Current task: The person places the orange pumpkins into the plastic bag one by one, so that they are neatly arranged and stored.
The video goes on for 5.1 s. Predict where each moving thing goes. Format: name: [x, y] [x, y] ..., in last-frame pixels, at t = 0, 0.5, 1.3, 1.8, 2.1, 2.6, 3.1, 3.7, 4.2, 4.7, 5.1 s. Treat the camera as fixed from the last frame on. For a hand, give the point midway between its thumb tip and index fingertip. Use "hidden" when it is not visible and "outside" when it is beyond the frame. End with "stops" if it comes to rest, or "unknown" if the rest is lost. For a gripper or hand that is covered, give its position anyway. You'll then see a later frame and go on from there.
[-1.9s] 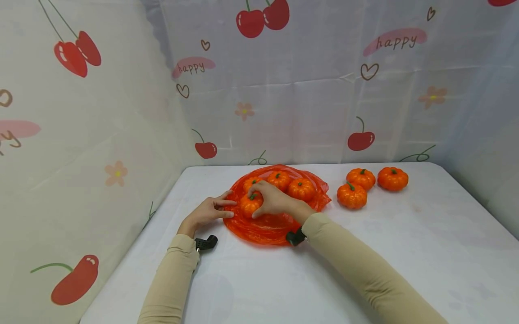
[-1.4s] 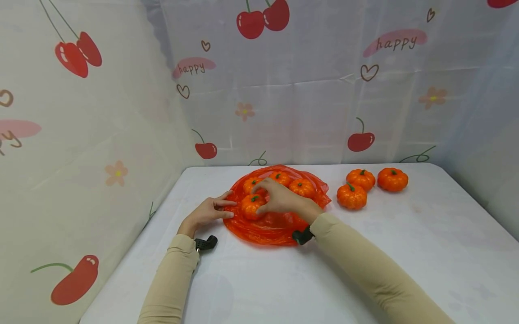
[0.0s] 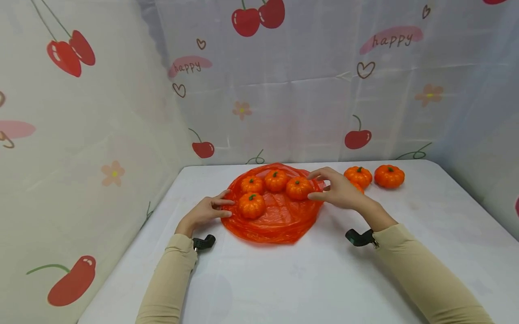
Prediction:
small orange pumpkin: [354, 190] [354, 190] [347, 195] [347, 194] [346, 195] [344, 187] [333, 182] [315, 181] [302, 183] [284, 187] [278, 190]
right hand: [311, 188] [330, 181] [343, 187] [344, 192] [344, 192] [341, 186] [331, 180] [314, 180] [300, 182] [284, 188] [278, 190]

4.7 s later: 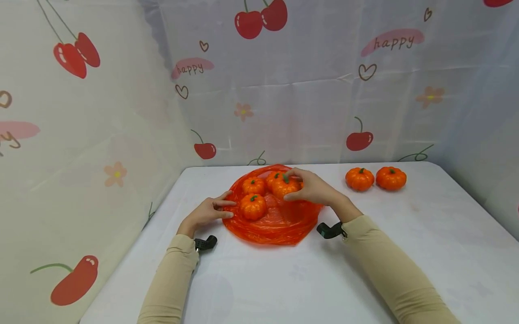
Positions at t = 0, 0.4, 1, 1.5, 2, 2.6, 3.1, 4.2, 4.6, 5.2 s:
small orange pumpkin: [285, 188] [280, 191] [276, 192] [274, 197] stops
right hand: [286, 189] [280, 191] [274, 193] [273, 197] [278, 193] [293, 194] [313, 195] [373, 180] [388, 167] [390, 168]

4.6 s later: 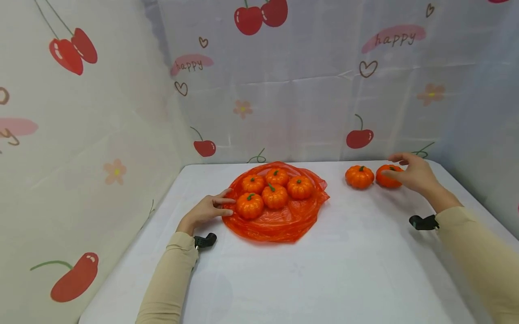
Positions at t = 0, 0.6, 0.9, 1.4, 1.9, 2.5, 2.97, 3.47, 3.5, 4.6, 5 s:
small orange pumpkin: [389, 176] [389, 176] [390, 176] [391, 174] [384, 168] [361, 170] [337, 175] [313, 183] [311, 183] [302, 201] [302, 204]
right hand: [388, 165] [390, 167] [389, 172] [390, 169] [382, 165] [359, 168] [335, 175] [311, 184] [310, 185] [299, 203] [300, 205]

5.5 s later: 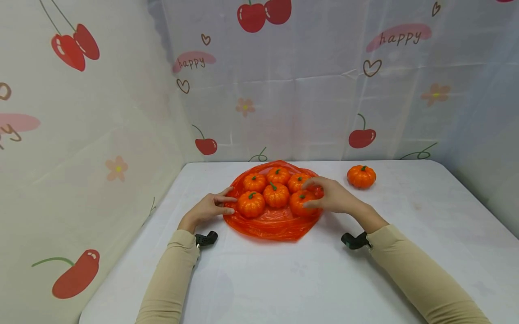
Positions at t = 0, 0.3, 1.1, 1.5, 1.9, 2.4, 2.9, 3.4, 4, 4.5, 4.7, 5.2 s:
small orange pumpkin: [362, 176] [362, 176] [362, 176] [362, 176] [362, 178] [361, 179] [354, 177] [333, 178] [309, 184] [286, 199] [280, 204] [277, 211]
right hand: [306, 198] [317, 188] [347, 169] [360, 167] [362, 169] [361, 173] [354, 173] [332, 173] [308, 180] [284, 195] [278, 201] [274, 210]

